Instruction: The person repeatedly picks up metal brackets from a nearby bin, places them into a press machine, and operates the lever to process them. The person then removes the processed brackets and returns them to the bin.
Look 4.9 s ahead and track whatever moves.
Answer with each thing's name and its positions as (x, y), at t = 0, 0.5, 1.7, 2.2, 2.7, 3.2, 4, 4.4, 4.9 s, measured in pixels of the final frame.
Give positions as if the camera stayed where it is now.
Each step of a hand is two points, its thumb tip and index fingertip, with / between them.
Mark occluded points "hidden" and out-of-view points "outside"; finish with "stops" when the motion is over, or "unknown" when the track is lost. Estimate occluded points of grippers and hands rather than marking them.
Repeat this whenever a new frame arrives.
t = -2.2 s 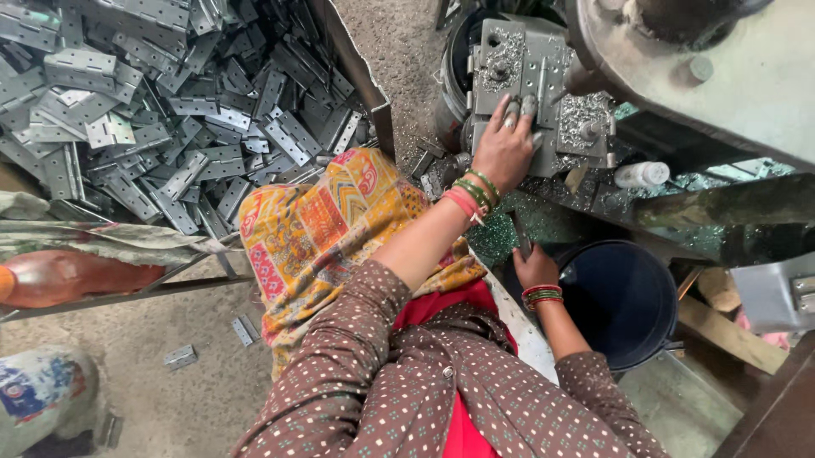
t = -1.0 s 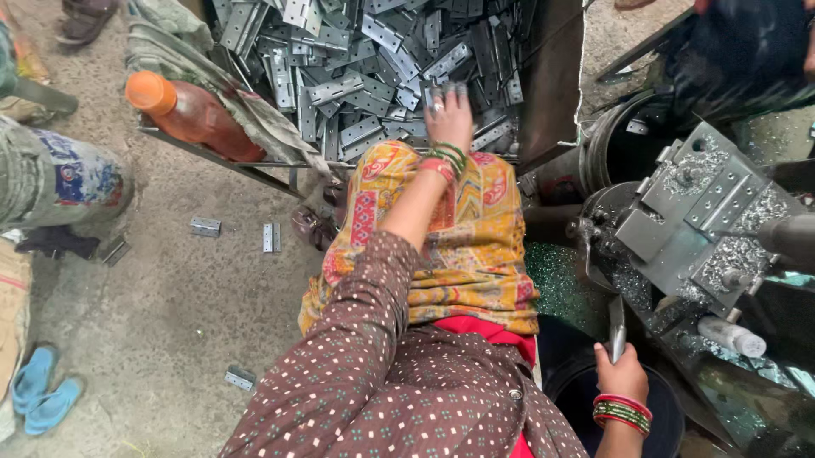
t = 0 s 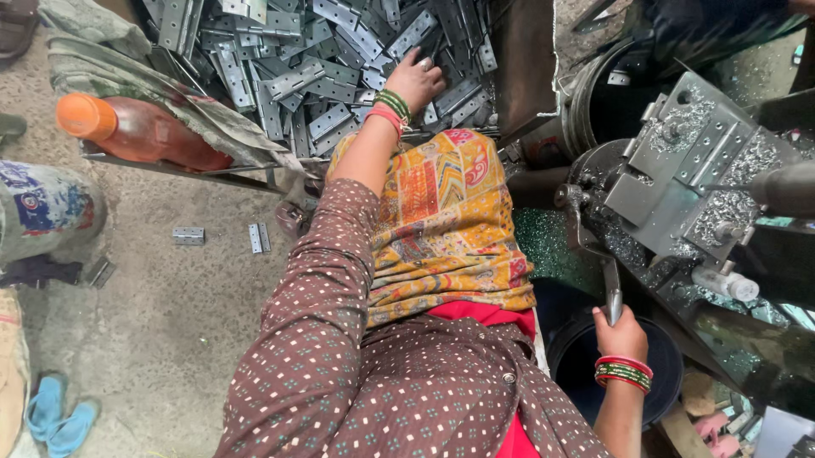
metal press lever handle: (611, 288) (611, 286) (601, 295) (564, 289) (583, 294) (586, 296) (594, 290) (570, 286) (603, 294)
steel hinge bracket: (707, 150) (707, 150) (707, 150) (707, 150) (710, 133) hidden hidden hidden hidden
handful of steel hinge brackets: (430, 64) (425, 75) (649, 231) (660, 211) (667, 193) (674, 195) (694, 153) (686, 151) (666, 234)
left hand: (429, 91)/(435, 89) (423, 97)/(424, 99) (632, 268)/(634, 231) (642, 231)/(650, 205) (648, 214)/(653, 191) (639, 222)/(642, 204) (655, 194)/(653, 182) (659, 196)/(649, 188) (637, 277)/(657, 264)
right hand: (596, 309)/(606, 314) (597, 307)/(611, 311) (585, 310)/(603, 312) (561, 300)/(572, 302) (571, 308)/(587, 316) (572, 308)/(584, 312) (581, 305)/(596, 313) (563, 298)/(575, 299) (586, 304)/(602, 313)

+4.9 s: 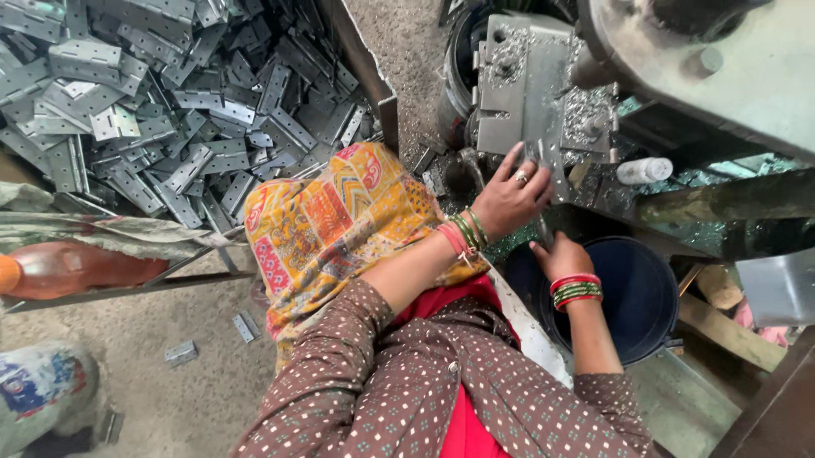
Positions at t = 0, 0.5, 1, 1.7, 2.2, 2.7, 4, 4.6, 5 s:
metal press lever handle: (542, 229) (534, 228) (535, 233) (516, 245) (528, 231) (528, 229) (520, 231) (524, 238) (541, 226)
handful of steel hinge brackets: (542, 153) (510, 119) (541, 140) (531, 137) (534, 121) (537, 105) (538, 98) (543, 97) hidden
left hand: (538, 200)/(548, 182) (522, 155)/(519, 134) (528, 173)/(529, 147) (520, 166)/(517, 141) (520, 160)/(516, 142) (526, 143)/(524, 118) (524, 142)/(523, 119) (544, 138)/(542, 132) (349, 107)/(321, 87)
right hand: (531, 245)/(551, 246) (528, 249)/(549, 248) (530, 253)/(547, 253) (511, 258)/(525, 261) (520, 252)/(539, 255) (521, 247)/(538, 246) (516, 245)/(530, 244) (519, 249)/(533, 249) (536, 252)/(549, 256)

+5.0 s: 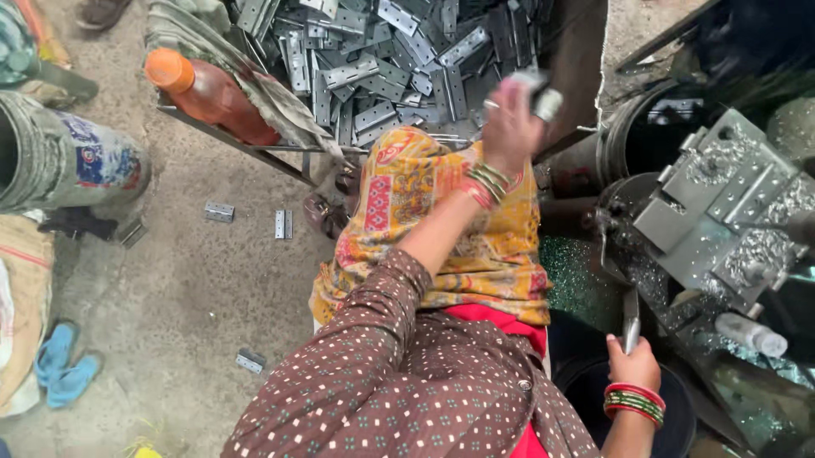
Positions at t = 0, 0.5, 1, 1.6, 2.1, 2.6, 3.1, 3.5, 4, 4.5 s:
metal press lever handle: (630, 318) (634, 323) (623, 318) (623, 321) (589, 311) (620, 317) (619, 318) (605, 306) (600, 311) (643, 327)
handful of steel hinge brackets: (535, 97) (460, 90) (593, 151) (696, 254) (706, 238) (726, 224) (737, 225) (747, 201) (755, 192) (720, 239)
left hand: (535, 111)/(524, 79) (458, 101)/(444, 69) (574, 163)/(585, 129) (659, 286)/(681, 256) (681, 260)/(695, 236) (692, 244)/(699, 225) (687, 253)/(693, 235) (695, 238)/(692, 225) (705, 225)/(702, 216) (681, 272)/(685, 261)
right hand: (612, 339)/(620, 349) (613, 340)/(619, 352) (607, 332)/(620, 339) (606, 332)/(621, 342) (583, 320)/(591, 328) (605, 329)/(616, 337) (602, 330)/(616, 344) (586, 314)/(594, 322) (591, 321)/(601, 324) (630, 338)/(654, 335)

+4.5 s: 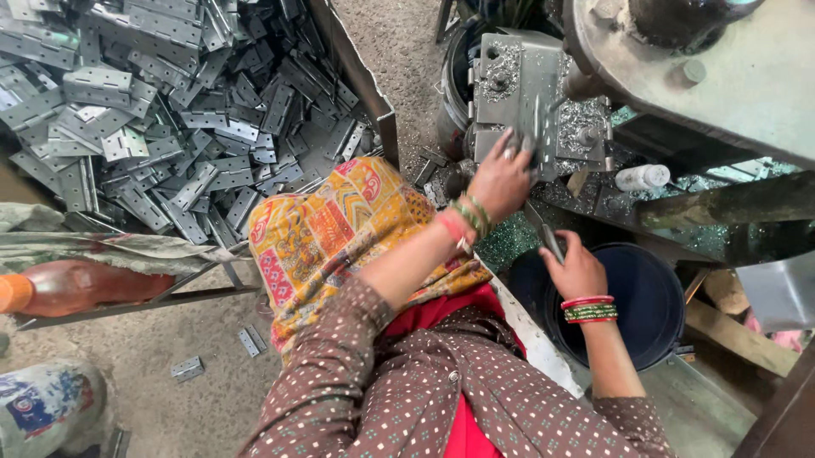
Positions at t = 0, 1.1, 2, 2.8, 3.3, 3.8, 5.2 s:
metal press lever handle: (548, 237) (535, 239) (525, 248) (528, 246) (531, 253) (537, 237) (550, 228)
handful of steel hinge brackets: (537, 137) (511, 138) (540, 139) (542, 125) (537, 121) (536, 104) hidden
left hand: (528, 180)/(528, 169) (509, 156)/(509, 136) (526, 162)/(523, 139) (522, 164)/(519, 148) (524, 151)/(522, 135) (525, 150)/(521, 142) (316, 72)/(314, 51)
right hand: (543, 252)/(561, 237) (548, 246)/(558, 242) (520, 262)/(536, 263) (520, 260)/(534, 259) (523, 262)/(541, 263) (528, 260)/(548, 259) (541, 248)/(558, 253)

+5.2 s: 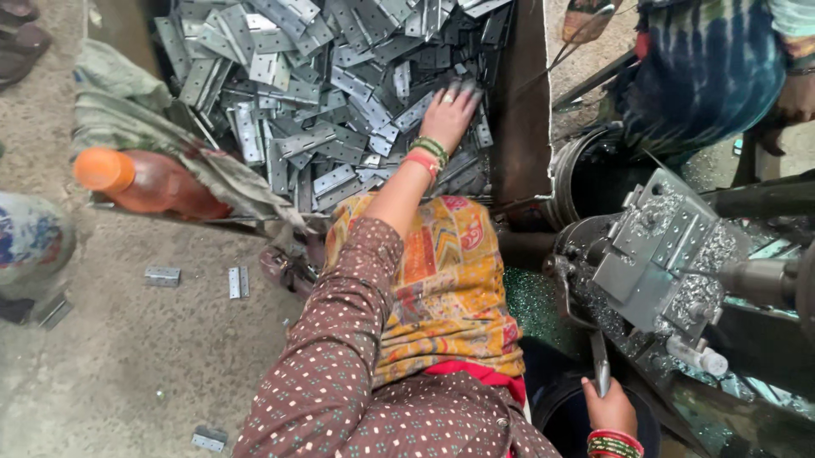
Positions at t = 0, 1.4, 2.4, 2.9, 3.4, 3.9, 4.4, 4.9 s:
metal press lever handle: (600, 361) (594, 350) (590, 355) (594, 360) (574, 350) (581, 356) (599, 350) (570, 350)
handful of steel hinge brackets: hidden (609, 262) (658, 286) (660, 281) (662, 275) (663, 270) (673, 262) (675, 254)
left hand: (464, 112)/(473, 93) (593, 263)/(610, 243) (641, 311)/(641, 290) unknown
right hand: (585, 378)/(595, 388) (583, 370)/(597, 376) (576, 369)/(589, 383) (578, 371)/(595, 383) (563, 353)/(574, 357) (567, 363)/(578, 371) (580, 366)/(595, 375) (562, 358)/(572, 361)

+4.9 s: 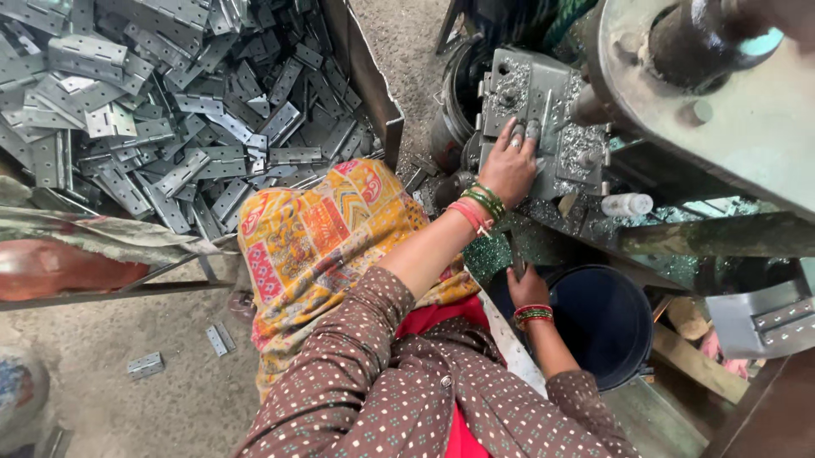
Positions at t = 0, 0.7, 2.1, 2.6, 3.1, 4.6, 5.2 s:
metal press lever handle: (514, 254) (515, 257) (538, 249) (538, 249) (518, 254) (527, 251) (525, 243)
handful of steel hinge brackets: (544, 120) (552, 111) (541, 169) (542, 158) (546, 151) (544, 126) (542, 117)
left hand: (527, 161)/(524, 146) (540, 148)/(533, 137) (532, 206)/(523, 176) (534, 184)/(532, 161) (535, 184)/(533, 167) (530, 157)/(525, 143) (533, 169)/(536, 162)
right hand: (509, 264)/(521, 263) (512, 268)/(528, 269) (527, 263)/(545, 265) (530, 265)/(550, 267) (511, 263)/(523, 261) (518, 265)/(531, 265) (511, 253)/(525, 249)

